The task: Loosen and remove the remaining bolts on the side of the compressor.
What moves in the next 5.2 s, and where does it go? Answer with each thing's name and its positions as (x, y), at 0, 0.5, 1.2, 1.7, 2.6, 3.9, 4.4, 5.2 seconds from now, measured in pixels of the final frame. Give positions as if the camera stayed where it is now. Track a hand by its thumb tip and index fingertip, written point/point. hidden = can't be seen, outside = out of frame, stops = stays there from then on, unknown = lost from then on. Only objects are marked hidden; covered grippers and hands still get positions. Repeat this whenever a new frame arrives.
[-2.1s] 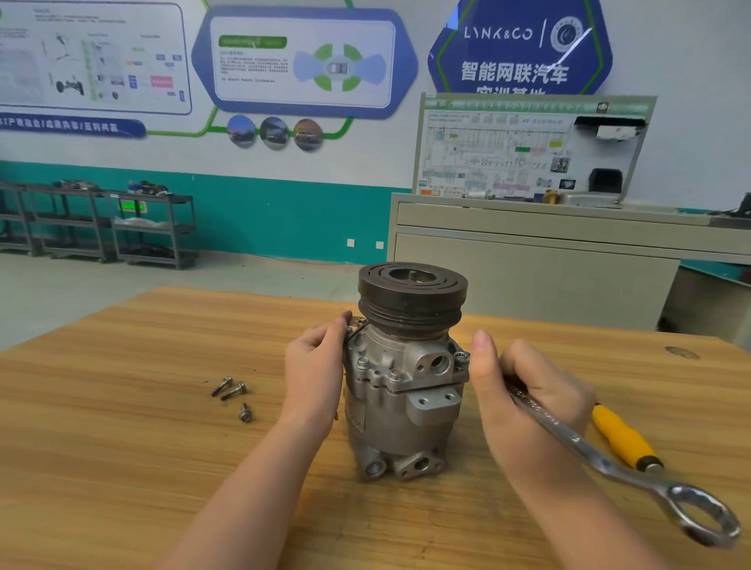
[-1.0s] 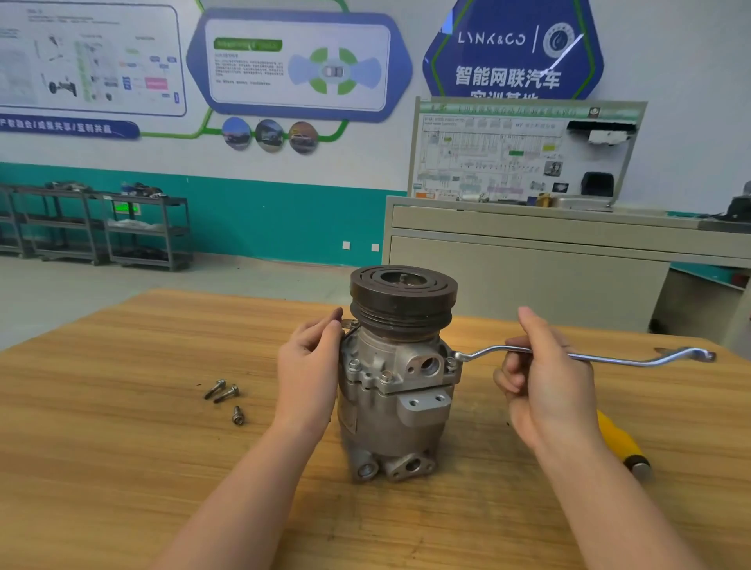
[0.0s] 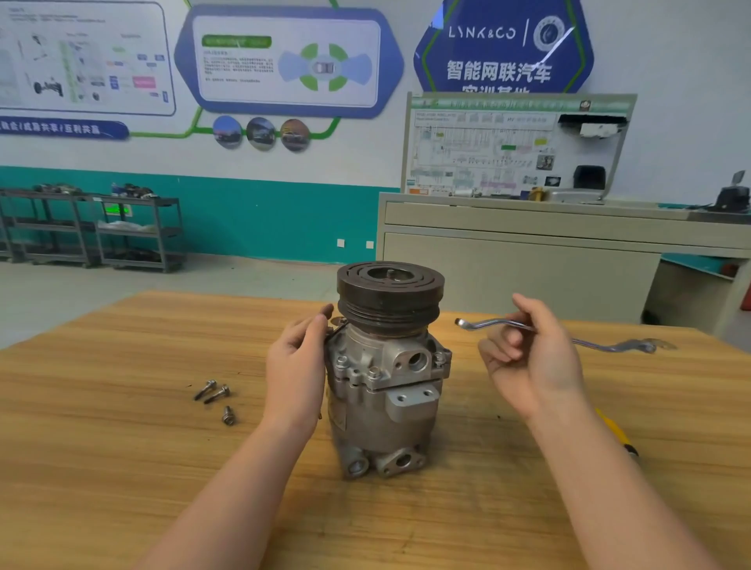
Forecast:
silver double-ended ring wrench: (552, 335) (557, 356) (527, 340) (549, 377) (554, 337) (568, 359) (558, 380) (553, 410)
left hand: (320, 315)/(334, 302) (328, 316)/(343, 306) (327, 318)/(353, 319) (320, 314)/(350, 320) (313, 319)/(335, 313) (333, 316)/(352, 313) stops
right hand: (507, 297)/(518, 321) (498, 295)/(488, 355) (495, 298)/(488, 329) (475, 316)/(489, 377) (477, 315)/(507, 344) (480, 321)/(489, 375) (500, 321)/(507, 372) (468, 337)/(498, 383)

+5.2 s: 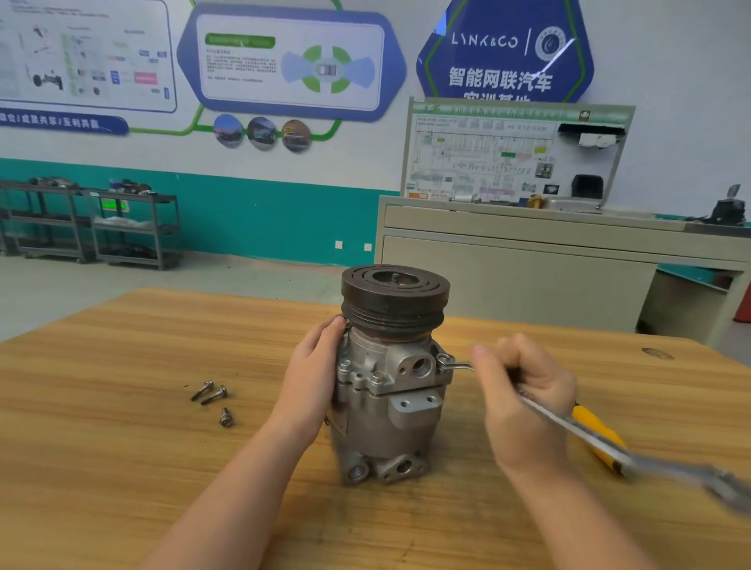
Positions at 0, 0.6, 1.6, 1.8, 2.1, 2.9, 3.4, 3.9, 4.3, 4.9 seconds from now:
silver double-ended ring wrench: (561, 420) (566, 349) (536, 354) (545, 357) (586, 367) (552, 398) (567, 378) (560, 322) (559, 366) (541, 399)
right hand: (475, 344)/(504, 391) (502, 311)/(531, 341) (476, 319)/(485, 342) (499, 306)/(496, 329) (518, 305)/(507, 359) (473, 329)/(470, 363) (566, 318)/(492, 350) (549, 300)/(533, 309) (516, 338)/(510, 337) (495, 360)/(461, 363)

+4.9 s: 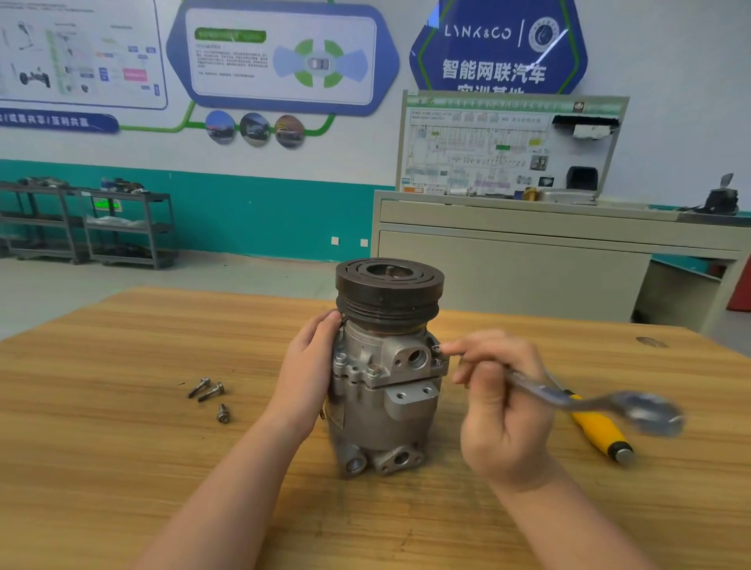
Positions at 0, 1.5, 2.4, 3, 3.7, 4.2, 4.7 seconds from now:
silver double-ended ring wrench: (534, 387) (503, 326) (569, 339) (571, 319) (571, 353) (528, 331) (491, 342)
right hand: (488, 350)/(455, 353) (512, 308)/(492, 317) (557, 312)/(521, 330) (559, 293)/(532, 308) (553, 323)/(523, 333) (500, 298)/(495, 315) (433, 359)/(429, 344)

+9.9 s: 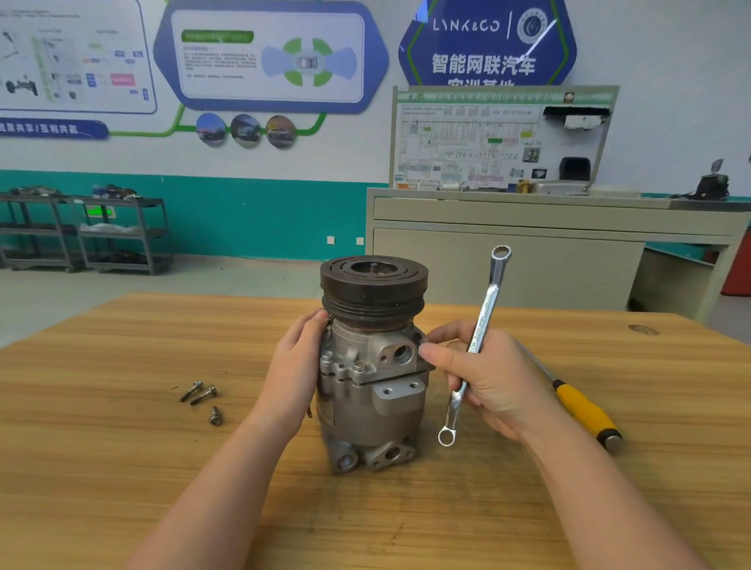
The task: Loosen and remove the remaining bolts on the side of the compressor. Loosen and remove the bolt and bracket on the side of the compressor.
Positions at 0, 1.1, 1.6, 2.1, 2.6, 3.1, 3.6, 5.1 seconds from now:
silver double-ended ring wrench: (475, 343) (472, 343) (501, 327) (490, 331) (484, 333) (493, 327) (465, 378) (505, 340)
steel hex bolt: (424, 344) (423, 344) (433, 330) (364, 304) (259, 351) (185, 384) stops
left hand: (319, 311)/(340, 309) (317, 311)/(339, 306) (302, 292)/(301, 290) (356, 306)/(350, 301) (180, 380)/(162, 398) (278, 289)/(302, 291) (321, 320)/(336, 306) (276, 324)/(319, 313)
right hand: (418, 352)/(422, 347) (417, 352)/(420, 348) (435, 323)/(434, 321) (428, 329)/(411, 314) (453, 322)/(448, 295) (457, 306)/(457, 300) (435, 367)/(438, 354) (468, 311)/(471, 316)

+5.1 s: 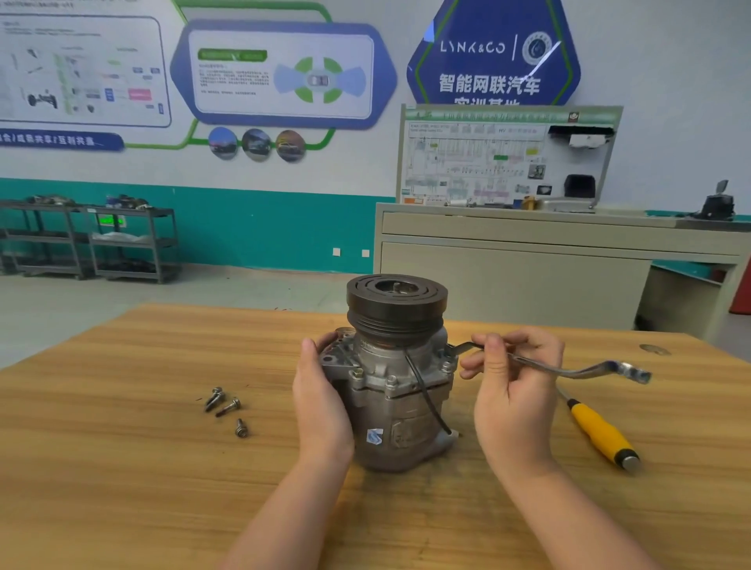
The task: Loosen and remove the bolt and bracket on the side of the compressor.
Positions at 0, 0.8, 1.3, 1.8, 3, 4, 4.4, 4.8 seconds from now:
silver double-ended ring wrench: (530, 362) (525, 315) (507, 369) (555, 353) (555, 352) (509, 421) (514, 325) (557, 334)
left hand: (304, 340)/(344, 330) (326, 343)/(350, 331) (327, 345)/(351, 336) (327, 345)/(354, 338) (327, 335)/(361, 330) (338, 334)/(364, 329) stops
right hand: (493, 333)/(498, 338) (517, 304)/(514, 308) (475, 345)/(465, 344) (539, 337)/(537, 332) (532, 341)/(540, 333) (468, 382)/(468, 365) (508, 317)/(509, 316) (534, 318)/(526, 322)

